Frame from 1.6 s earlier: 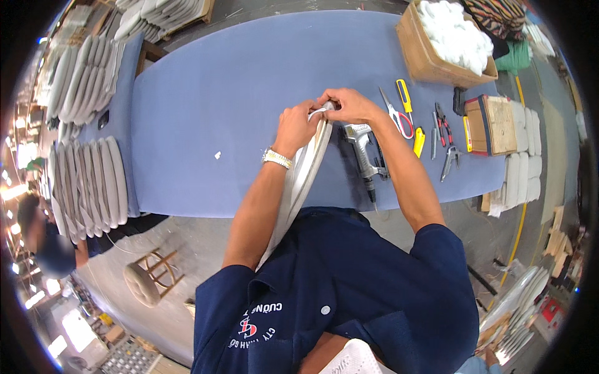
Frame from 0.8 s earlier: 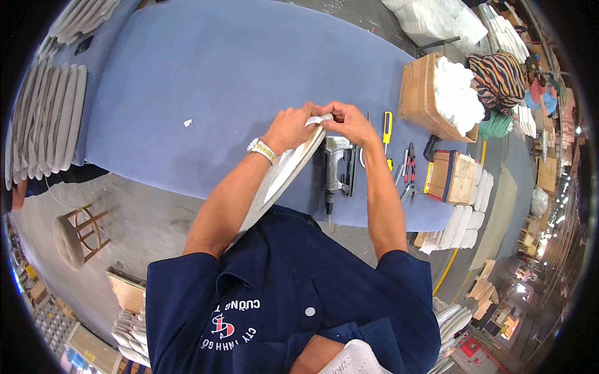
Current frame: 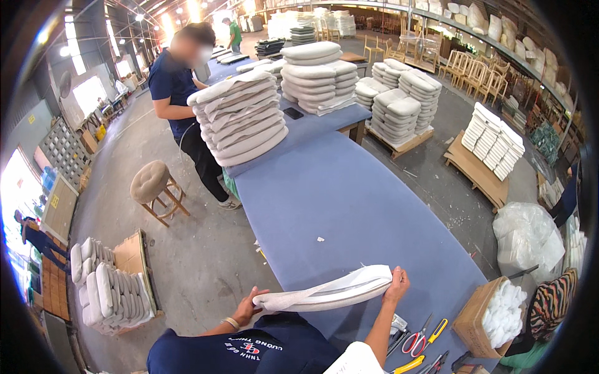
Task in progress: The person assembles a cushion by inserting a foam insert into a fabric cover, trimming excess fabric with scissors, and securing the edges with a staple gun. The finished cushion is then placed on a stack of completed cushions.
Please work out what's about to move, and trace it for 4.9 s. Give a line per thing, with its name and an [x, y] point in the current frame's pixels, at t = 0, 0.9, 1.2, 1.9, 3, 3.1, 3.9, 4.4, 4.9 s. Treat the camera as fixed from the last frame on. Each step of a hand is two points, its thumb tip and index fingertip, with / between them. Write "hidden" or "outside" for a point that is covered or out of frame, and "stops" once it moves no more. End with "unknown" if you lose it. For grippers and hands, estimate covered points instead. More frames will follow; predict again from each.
light grey fabric-covered cushion: [326, 292] [382, 279] [381, 287] [378, 265] [367, 281] [366, 285] [364, 276] [363, 272] [372, 276]
left hand: [253, 286]/[266, 291] [426, 206]/[410, 226] [417, 208]/[405, 228] [317, 182]/[337, 205] [310, 263]/[305, 255] [307, 264]/[302, 257] [294, 250]/[297, 244] [297, 249]/[300, 243] [336, 254]/[340, 236]
right hand: [397, 268]/[391, 277] [379, 280]/[405, 263] [403, 264]/[402, 260] [364, 223]/[373, 230] [315, 256]/[318, 253] [312, 263]/[315, 256] [310, 253]/[310, 246] [309, 247]/[312, 246] [353, 246]/[356, 231]

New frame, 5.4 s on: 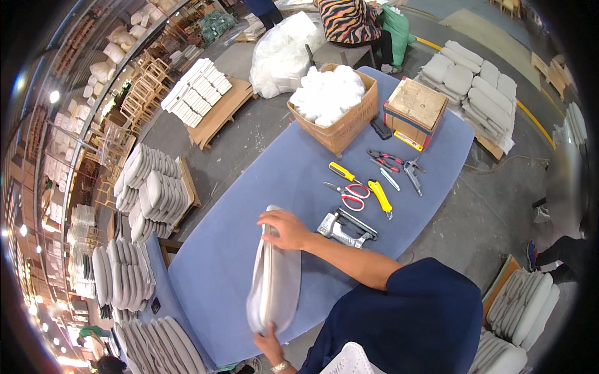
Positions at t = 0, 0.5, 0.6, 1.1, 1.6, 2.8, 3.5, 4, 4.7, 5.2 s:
light grey fabric-covered cushion: [274, 279] [276, 281] [273, 280] [258, 273] [238, 289] [258, 272] [256, 274] [250, 283] [228, 272] [262, 267]
red and white handled scissors: [348, 193] [348, 193] [348, 193] [348, 193] [348, 193] [348, 193] [348, 193] [348, 193] [348, 193] [366, 183]
left hand: [270, 324]/[263, 328] [281, 324]/[286, 327] [278, 323]/[283, 326] [251, 318]/[248, 321] [195, 274]/[188, 263] [205, 229]/[209, 219] [209, 238]/[213, 229] [201, 245]/[205, 238] [164, 314]/[172, 310] [260, 327]/[266, 318]
right hand: [263, 244]/[257, 226] [263, 261]/[256, 234] [265, 260]/[255, 235] [266, 255]/[258, 249] [244, 296]/[219, 267] [227, 241]/[223, 234] [233, 255]/[235, 251] [236, 274]/[237, 270] [342, 223]/[341, 220] [369, 189]/[364, 180]

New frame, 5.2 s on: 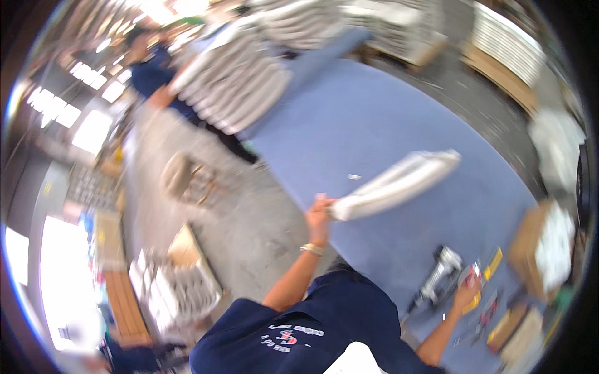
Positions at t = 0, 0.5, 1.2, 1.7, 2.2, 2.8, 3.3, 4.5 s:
light grey fabric-covered cushion: [395, 187] [384, 186] [374, 207] [379, 209] [380, 216] [388, 226] [390, 227] [393, 221]
red and white handled scissors: [473, 274] [478, 266] [435, 245] [427, 264] [413, 261] [418, 260] [406, 268] [402, 264]
left hand: [322, 199]/[333, 201] [332, 210]/[330, 202] [357, 262]/[345, 238] [351, 264]/[349, 243] [355, 257]/[359, 247] [351, 277]/[368, 264] [366, 267]/[362, 259] [365, 265]/[360, 267]
right hand: [468, 279]/[476, 274] [477, 266]/[484, 262] [426, 245]/[429, 237] [414, 262]/[419, 254] [396, 268]/[405, 254] [405, 270]/[417, 251] [395, 275]/[405, 260] [416, 264]/[401, 257]

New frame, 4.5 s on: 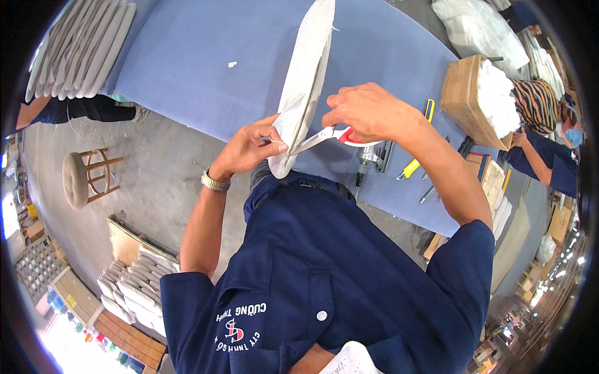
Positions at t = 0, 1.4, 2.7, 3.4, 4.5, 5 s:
light grey fabric-covered cushion: [304, 84] [310, 75] [297, 83] [278, 100] [285, 82] [244, 77]
red and white handled scissors: [332, 134] [319, 143] [315, 137] [303, 124] [310, 109] [413, 122]
left hand: [287, 147]/[281, 152] [286, 157]/[278, 157] [290, 146]/[284, 150] [268, 135]/[262, 146] [275, 155]/[258, 131] [195, 68]/[201, 30]
right hand: [351, 128]/[328, 125] [315, 137]/[311, 138] [323, 122]/[319, 123] [315, 129]/[299, 116] [323, 112]/[313, 99] [407, 133]/[416, 118]

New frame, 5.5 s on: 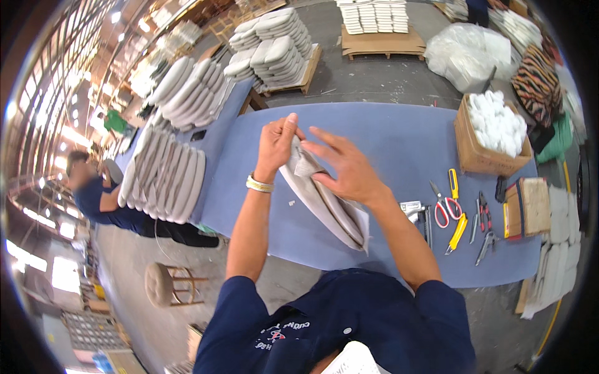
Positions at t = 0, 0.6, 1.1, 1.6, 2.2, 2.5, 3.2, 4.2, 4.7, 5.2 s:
light grey fabric-covered cushion: [323, 201] [321, 197] [278, 190] [282, 205] [283, 207] [291, 199] [297, 198] [279, 210] [275, 214] [279, 218]
left hand: [293, 115]/[300, 137] [311, 106]/[314, 131] [248, 131]/[259, 149] [240, 176]/[251, 184] [258, 163]/[262, 176] [273, 151]/[277, 163] [272, 148]/[281, 160] [254, 172]/[262, 171] [251, 180]/[256, 178] [252, 182]/[257, 179]
right hand: [317, 176]/[307, 144] [318, 138]/[321, 138] [263, 150]/[268, 149] [248, 192]/[255, 184] [261, 178]/[266, 175] [271, 164]/[266, 158] [275, 160]/[276, 159] [259, 179]/[257, 170] [254, 182]/[256, 178] [255, 184]/[255, 177]

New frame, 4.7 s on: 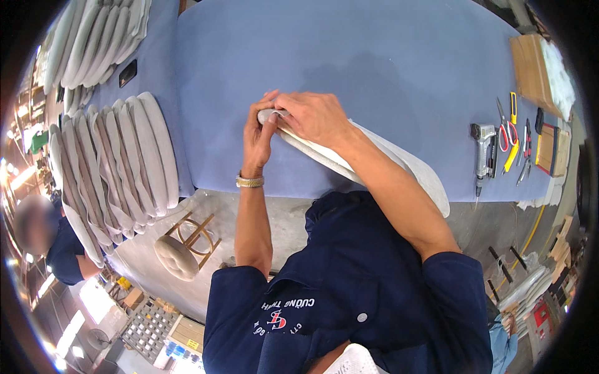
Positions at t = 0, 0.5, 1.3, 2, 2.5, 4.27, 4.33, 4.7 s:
light grey fabric-covered cushion: [343, 162] [348, 165] [348, 164] [348, 162] [344, 167] [353, 160] [352, 160] [347, 146]
left hand: [272, 111]/[276, 103] [271, 112]/[275, 103] [266, 114]/[272, 109] [266, 122]/[275, 113] [265, 130]/[277, 121] [275, 121]/[279, 113] [273, 120]/[278, 113] [274, 114]/[278, 108]
right hand: [281, 115]/[283, 106] [283, 117]/[277, 103] [271, 120]/[272, 112] [277, 124]/[278, 117] [282, 132]/[286, 125] [290, 143]/[283, 116] [292, 149]/[283, 117] [290, 131]/[286, 111]

